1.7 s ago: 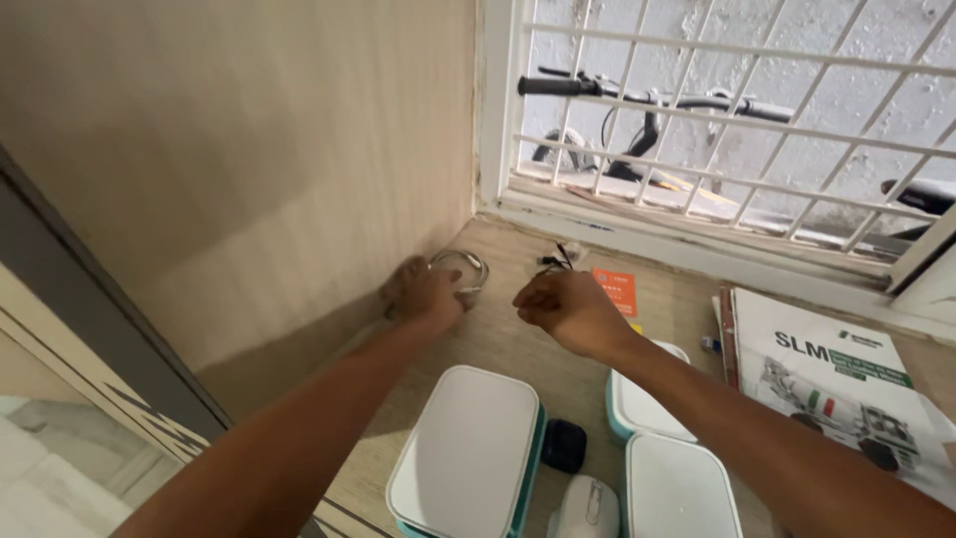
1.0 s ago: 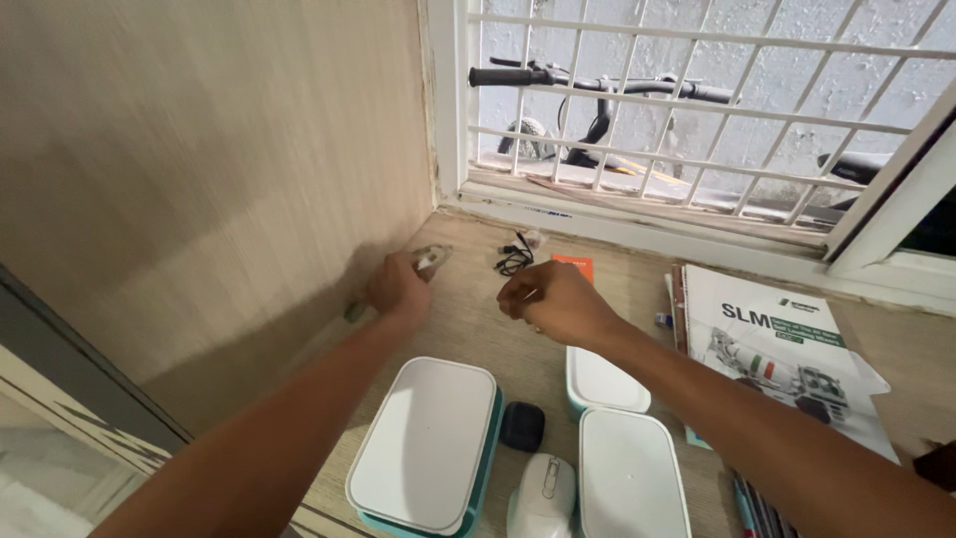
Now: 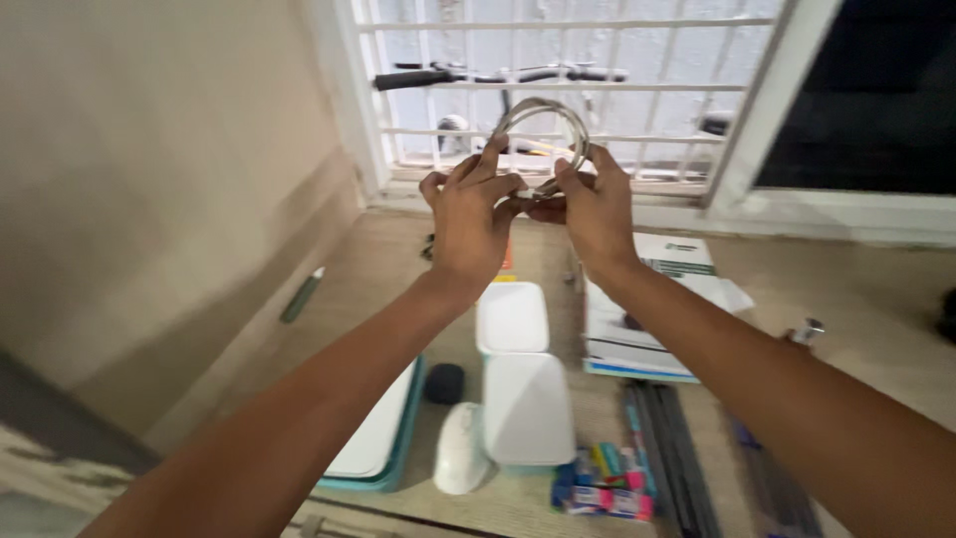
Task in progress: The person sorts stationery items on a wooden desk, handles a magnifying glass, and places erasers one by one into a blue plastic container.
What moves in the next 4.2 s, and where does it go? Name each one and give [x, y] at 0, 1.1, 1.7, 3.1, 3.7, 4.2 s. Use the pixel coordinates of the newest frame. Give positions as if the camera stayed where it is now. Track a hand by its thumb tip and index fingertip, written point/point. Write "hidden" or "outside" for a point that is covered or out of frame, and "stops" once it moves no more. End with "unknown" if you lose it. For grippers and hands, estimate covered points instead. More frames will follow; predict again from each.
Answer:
coiled white cable: [544, 146] [918, 349] [904, 359] stops
left hand: [510, 207]/[521, 196] [890, 335]/[867, 329] [943, 330]/[910, 307] [458, 284]/[450, 267] [477, 286]/[469, 271] [471, 284]/[467, 271]
right hand: [568, 159]/[561, 159] [954, 370]/[950, 353] outside [521, 264]/[519, 259] [481, 269]/[510, 248] [499, 276]/[498, 240]

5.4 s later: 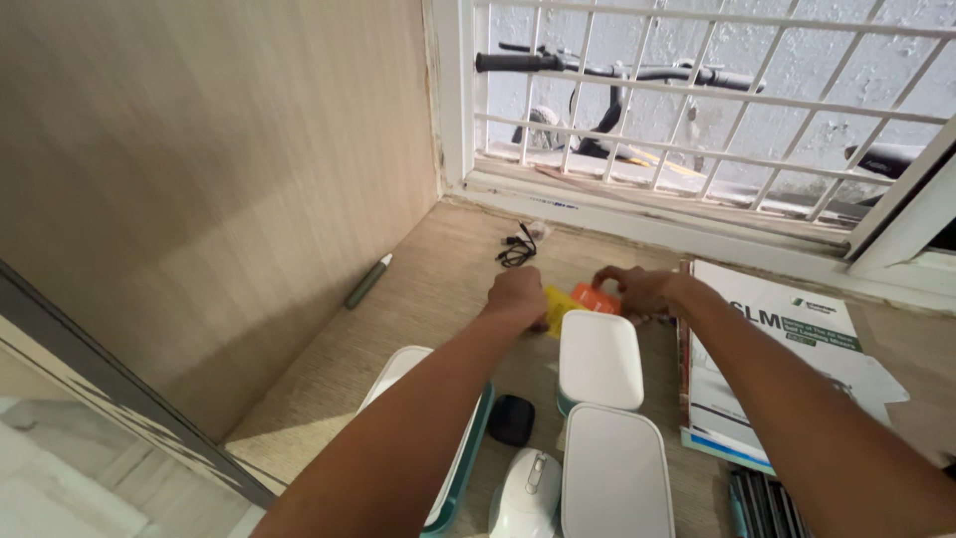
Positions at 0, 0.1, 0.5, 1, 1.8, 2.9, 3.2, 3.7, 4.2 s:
yellow card: [559, 308] [553, 308] [559, 273] [664, 246] outside outside stops
orange card: [595, 299] [597, 302] [616, 289] [710, 239] outside outside stops
left hand: [542, 324]/[533, 296] [539, 326]/[528, 301] [537, 271]/[524, 260] [626, 228]/[614, 217] outside outside outside [654, 293]/[660, 300] [360, 288]/[365, 291]
right hand: [630, 318]/[598, 287] [633, 322]/[604, 293] [633, 283]/[629, 275] [713, 225]/[697, 219] outside outside outside [705, 300]/[697, 289] [516, 282]/[509, 277]

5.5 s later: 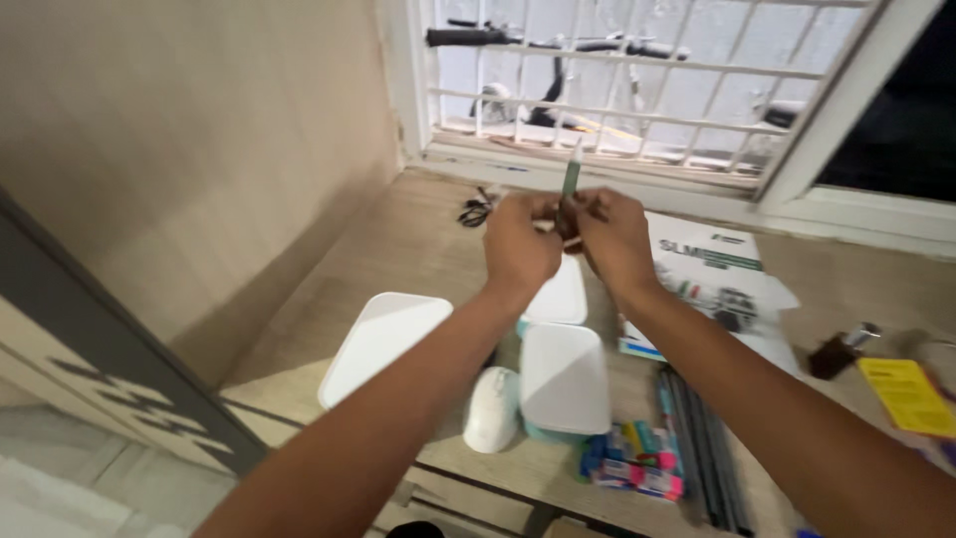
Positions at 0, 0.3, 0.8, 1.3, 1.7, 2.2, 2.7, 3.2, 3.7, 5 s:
green marker with white tip: [569, 187] [662, 297] [742, 438] [740, 446] [739, 453] [738, 461] stops
stack of SLM booklets: [710, 291] [710, 291] [710, 291] [710, 291] [710, 291] [710, 291] [710, 291] [694, 306] [686, 305] [683, 287]
left hand: [555, 225]/[566, 199] [665, 326]/[663, 302] [741, 415]/[747, 399] [734, 445]/[747, 446] [739, 450]/[751, 449] [679, 392]/[686, 388] [624, 362]/[630, 355] [675, 327]/[631, 289] [653, 372]/[635, 278] [634, 318]/[640, 261]
right hand: [572, 207]/[562, 203] [684, 308]/[668, 301] [758, 441]/[750, 432] [753, 476]/[751, 468] [759, 471]/[759, 484] [772, 472]/[775, 484] [733, 418]/[733, 415] [721, 351]/[747, 332] [693, 371]/[759, 317] [698, 357]/[719, 303]

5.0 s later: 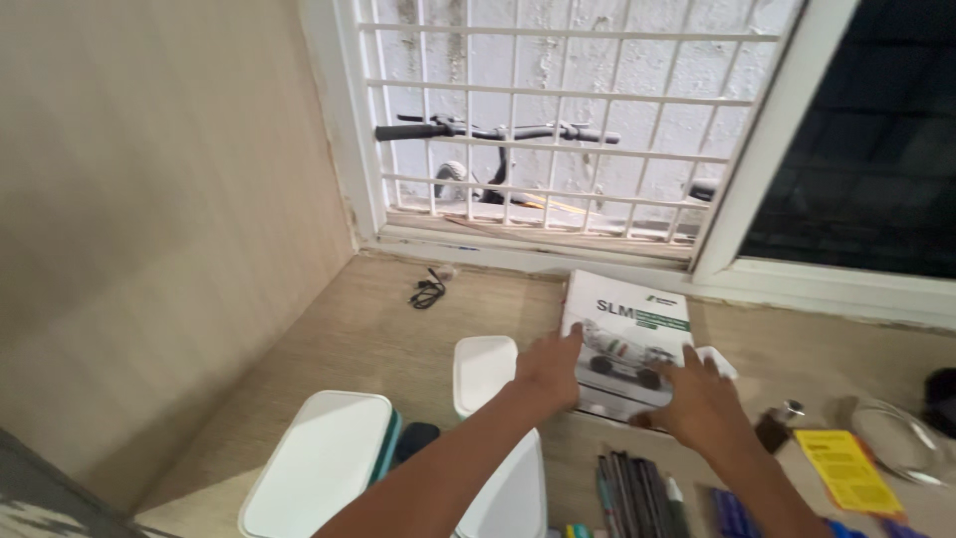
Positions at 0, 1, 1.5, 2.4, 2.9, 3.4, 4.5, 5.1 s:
short black cable: [427, 290] [434, 293] [464, 308] [459, 390] [444, 432] [451, 436] stops
medium white container lid: [511, 490] [511, 490] [511, 490] [511, 490] [511, 490] [511, 490] [506, 476] [511, 470]
left hand: [574, 386]/[575, 327] [437, 311]/[433, 310] [446, 292]/[444, 294] [446, 386]/[455, 365] [419, 421]/[431, 394] [392, 414]/[382, 378] [495, 512]/[472, 473] [483, 502]/[472, 473]
right hand: [639, 422]/[653, 364] [464, 303]/[442, 295] [463, 286]/[470, 274] [465, 392]/[456, 376] [455, 414]/[432, 394] [534, 391]/[524, 378] [550, 515]/[553, 484] [556, 503]/[547, 486]

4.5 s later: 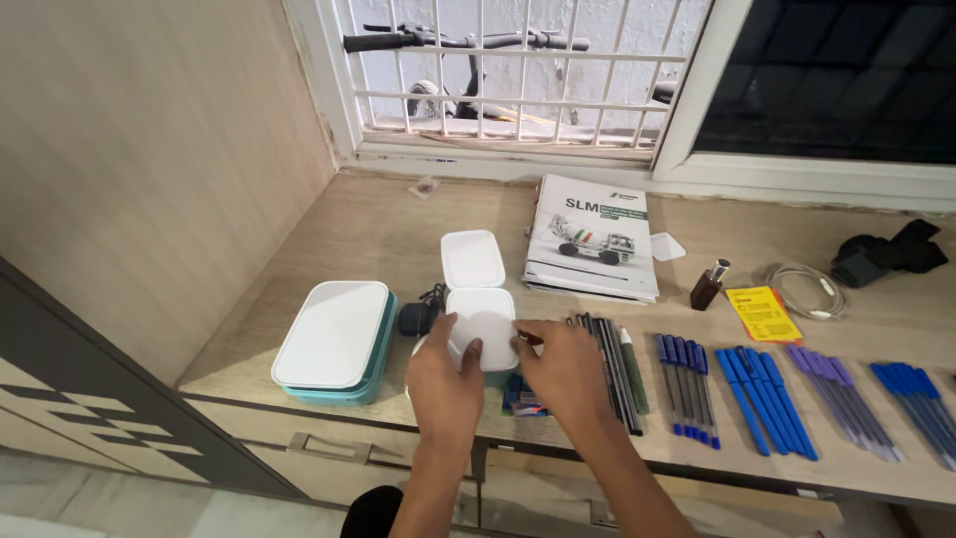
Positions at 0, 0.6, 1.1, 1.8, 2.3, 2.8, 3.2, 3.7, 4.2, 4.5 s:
coiled white cable: [807, 291] [807, 291] [807, 291] [807, 291] [807, 291] [807, 291] [807, 291] [807, 291] [820, 280] [831, 289]
left hand: [474, 343]/[454, 317] [464, 337]/[454, 319] [452, 329]/[438, 308] [475, 382]/[458, 343] [456, 384]/[453, 338] [455, 361]/[453, 342] [449, 358]/[431, 330] [695, 313]/[698, 286] [803, 313]/[818, 297] [781, 324]/[777, 309]
right hand: [518, 343]/[520, 324] [523, 337]/[515, 326] [512, 333]/[519, 303] [532, 330]/[514, 313] [528, 336]/[503, 318] [510, 331]/[511, 306] [517, 333]/[517, 302] [871, 342]/[862, 323] [831, 310]/[839, 296] [842, 322]/[851, 318]

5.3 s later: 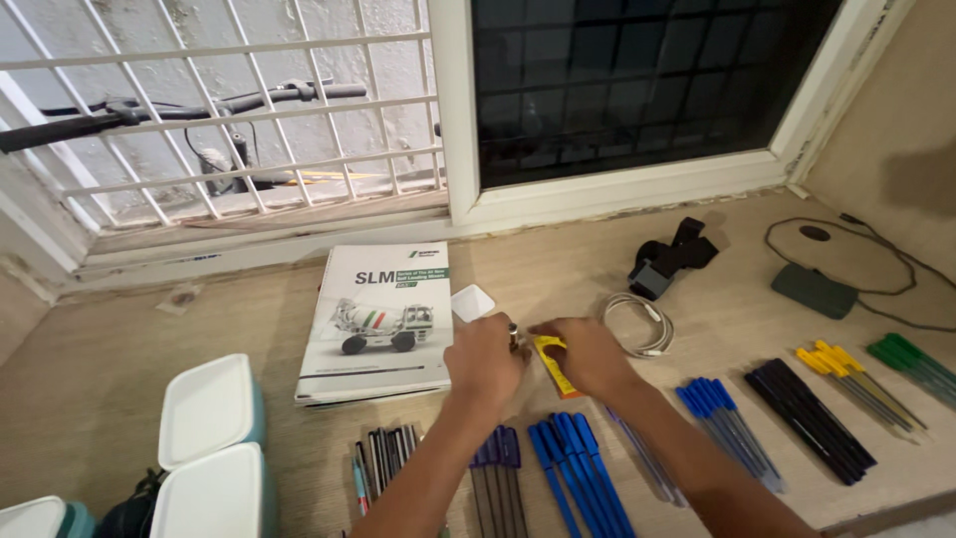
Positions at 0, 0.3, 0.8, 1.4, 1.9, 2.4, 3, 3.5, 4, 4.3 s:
stack of SLM booklets: [379, 321] [379, 321] [379, 321] [384, 318] [377, 317] [359, 316] [390, 315] [389, 318] [378, 318] [374, 324]
small brown spray bottle: [512, 339] [501, 351] [491, 369] stops
left hand: [527, 353]/[507, 339] [522, 367]/[495, 355] [420, 316]/[373, 290] [363, 361]/[297, 330] [347, 352]/[309, 328] [332, 354]/[331, 356] [324, 357]/[334, 359] [355, 370]/[342, 358] [369, 358]/[346, 348] [375, 355]/[347, 334]
right hand: [548, 350]/[534, 331] [536, 359]/[518, 348] [555, 299]/[542, 291] [409, 401]/[438, 335] [411, 373]/[430, 338] [403, 310]/[418, 297] [427, 376]/[436, 356] [441, 374]/[450, 361] [440, 371]/[445, 370] [445, 377]/[449, 373]

